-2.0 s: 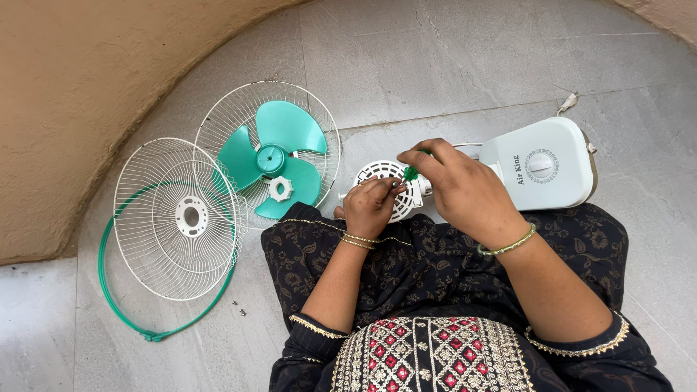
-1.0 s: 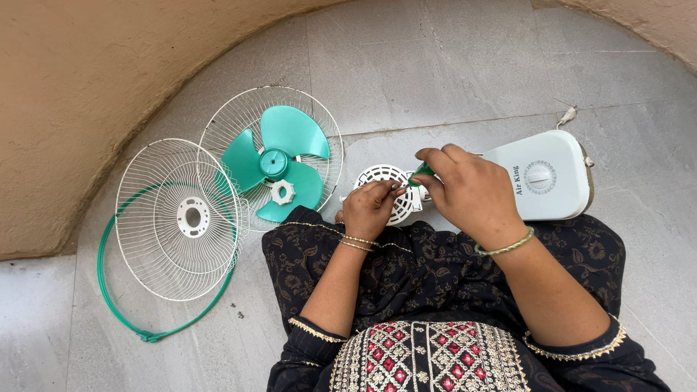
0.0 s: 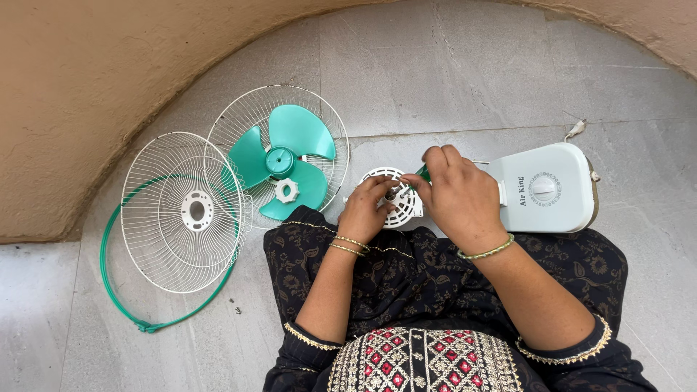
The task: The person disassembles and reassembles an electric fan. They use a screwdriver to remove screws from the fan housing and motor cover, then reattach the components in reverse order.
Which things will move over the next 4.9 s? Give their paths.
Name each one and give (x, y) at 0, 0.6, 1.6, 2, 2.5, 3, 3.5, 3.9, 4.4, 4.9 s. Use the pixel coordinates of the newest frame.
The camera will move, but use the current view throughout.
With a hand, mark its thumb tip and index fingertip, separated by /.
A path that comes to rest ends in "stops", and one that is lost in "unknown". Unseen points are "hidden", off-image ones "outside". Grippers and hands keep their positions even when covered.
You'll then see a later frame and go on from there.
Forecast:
green-handled screwdriver: (423, 174) (411, 179) (416, 178) (463, 186) (481, 230) (435, 205) (439, 213) (465, 223) (418, 215) (413, 221)
white fan body with motor and base: (490, 193) (480, 190) (479, 195) (485, 217) (479, 209) (476, 210) (476, 215) (471, 213) (463, 203) (456, 193)
left hand: (394, 209)/(395, 182) (395, 231)/(374, 168) (393, 236)/(371, 166) (388, 220)/(348, 168) (352, 180)/(357, 178) (352, 176)/(358, 179) (349, 174)/(358, 180) (359, 187)/(359, 180) (375, 213)/(378, 185) (381, 223)/(385, 189)
right hand: (404, 182)/(428, 165) (397, 188)/(420, 182) (411, 184)/(424, 170) (476, 185)/(497, 174) (450, 190)/(452, 181) (400, 179)/(408, 185) (409, 186)/(415, 175) (443, 186)/(441, 179) (393, 226)/(387, 208) (390, 229)/(388, 218)

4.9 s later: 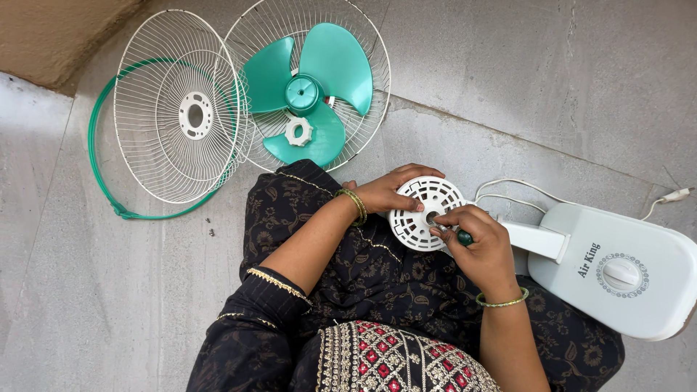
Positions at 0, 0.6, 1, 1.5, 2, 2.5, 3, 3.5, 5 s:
green-handled screwdriver: (465, 236) (461, 238) (457, 244) (479, 252) (465, 245) (461, 241) (544, 256) (240, 244) (206, 213)
white fan body with motor and base: (544, 244) (546, 246) (548, 247) (557, 247) (555, 248) (551, 250) (525, 239) (524, 216) (540, 228)
left hand: (422, 214)/(441, 177) (430, 185)/(443, 178) (432, 204)/(445, 186) (424, 252)/(448, 176) (418, 236)/(446, 173) (414, 234)/(446, 174) (423, 218)/(451, 159) (471, 193)/(497, 143) (493, 206)/(514, 153)
right hand: (435, 232)/(439, 220) (432, 234)/(436, 218) (435, 237)/(439, 228) (453, 227)/(465, 223) (445, 225)/(449, 218) (441, 226)/(444, 216) (504, 274)/(525, 243) (266, 261)/(247, 236) (225, 219)/(218, 199)

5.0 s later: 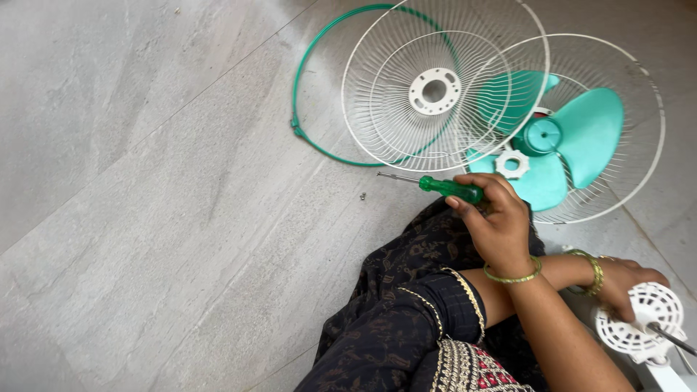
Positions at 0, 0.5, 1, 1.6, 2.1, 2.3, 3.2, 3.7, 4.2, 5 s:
green-handled screwdriver: (436, 185) outside outside outside outside outside outside outside outside outside
white fan body with motor and base: (664, 370) (683, 374) outside outside outside outside outside outside outside outside
small metal screw: (380, 174) (631, 302) (642, 329) (623, 314) (623, 312) (623, 313) (616, 311) (608, 307) (637, 320) (637, 318)
left hand: (621, 323)/(667, 288) (589, 294)/(649, 258) (601, 301)/(658, 261) (605, 307)/(661, 266) (604, 306)/(660, 265) (603, 305)/(659, 266) (602, 304)/(660, 266) (610, 319)/(647, 261) (598, 312)/(650, 259) (592, 309)/(650, 259)
right hand: (451, 202)/(461, 181) outside outside outside outside outside outside outside outside outside

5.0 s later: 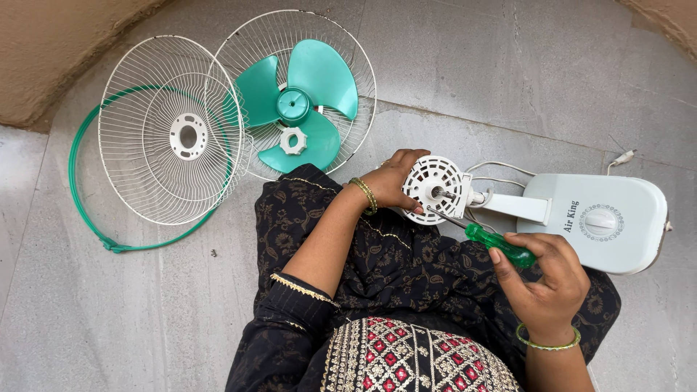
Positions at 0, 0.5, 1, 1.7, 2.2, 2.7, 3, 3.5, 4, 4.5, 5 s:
green-handled screwdriver: (482, 235) (478, 231) (496, 198) (524, 203) (491, 210) (463, 202) (466, 197) (459, 193) (442, 194) stops
white fan body with motor and base: (534, 209) (539, 210) (549, 214) (527, 214) stops
small metal screw: (430, 208) (439, 213) (455, 226) (474, 239) (455, 246) (444, 237) (436, 231) hidden hidden hidden hidden
left hand: (417, 217)/(428, 151) (421, 215)/(431, 149) (438, 203)/(435, 144) (499, 290)/(505, 254) outside outside/(442, 364) (403, 231)/(388, 223) (439, 212)/(443, 184) (423, 205)/(439, 189) (429, 219)/(439, 187) (433, 215)/(443, 187)
right hand: (492, 249)/(511, 237) (479, 241)/(498, 228) (486, 194)/(513, 188) (519, 190)/(551, 194) (474, 207)/(504, 202) (440, 206)/(471, 195) (449, 199)/(479, 189) (430, 197)/(475, 191) (453, 214)/(459, 177) (437, 216)/(475, 189) (450, 213)/(461, 189)

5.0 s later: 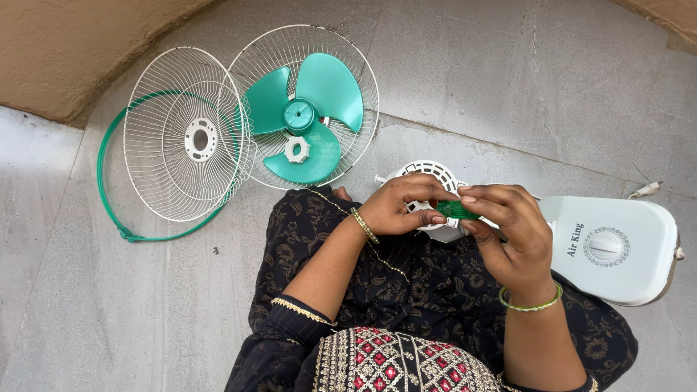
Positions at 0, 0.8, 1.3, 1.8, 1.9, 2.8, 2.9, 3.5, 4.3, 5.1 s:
green-handled screwdriver: (452, 209) (454, 220) (452, 220) (453, 220) (452, 220) (452, 217) (455, 218) (448, 225) (454, 222) (455, 219)
left hand: (443, 226)/(453, 201) (444, 234)/(455, 206) (443, 236)/(452, 208) (441, 235)/(451, 208) (441, 233)/(451, 210) (444, 231)/(454, 208) (446, 234)/(457, 208) (438, 230)/(449, 216) (437, 225)/(444, 216) (435, 226)/(442, 214)
right hand: (456, 224)/(466, 202) (440, 236)/(464, 203) (442, 237)/(464, 206) (443, 233)/(466, 205) (442, 236)/(465, 204) (459, 239)/(464, 211) (457, 232)/(467, 207) (457, 244)/(456, 221) (451, 237)/(468, 219) (450, 231)/(482, 213)

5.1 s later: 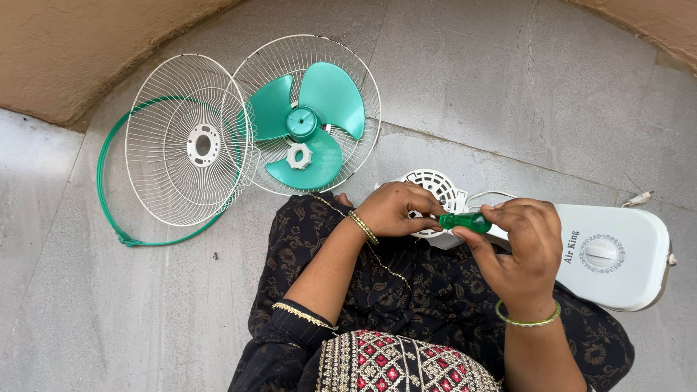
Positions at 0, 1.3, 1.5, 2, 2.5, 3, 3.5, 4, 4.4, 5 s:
green-handled screwdriver: (457, 221) (452, 226) (452, 227) (451, 226) (453, 225) (454, 223) (455, 212) (449, 225) (453, 225) (543, 218)
white fan body with motor and base: (536, 240) (536, 240) (536, 240) (536, 237) (536, 238) (535, 239) (535, 240) (533, 239) (535, 243) (546, 250)
left hand: (437, 230)/(444, 218) (405, 195)/(412, 181) (406, 185)/(397, 164) (406, 193)/(403, 179) stops
right hand: (453, 233)/(484, 215) (455, 239)/(458, 222) (455, 243)/(460, 222) (453, 240)/(463, 224) (455, 232)/(469, 215) (452, 230)/(477, 217) (458, 227)/(479, 198) (449, 236)/(451, 210) (450, 230)/(461, 213) (561, 222)/(596, 212)

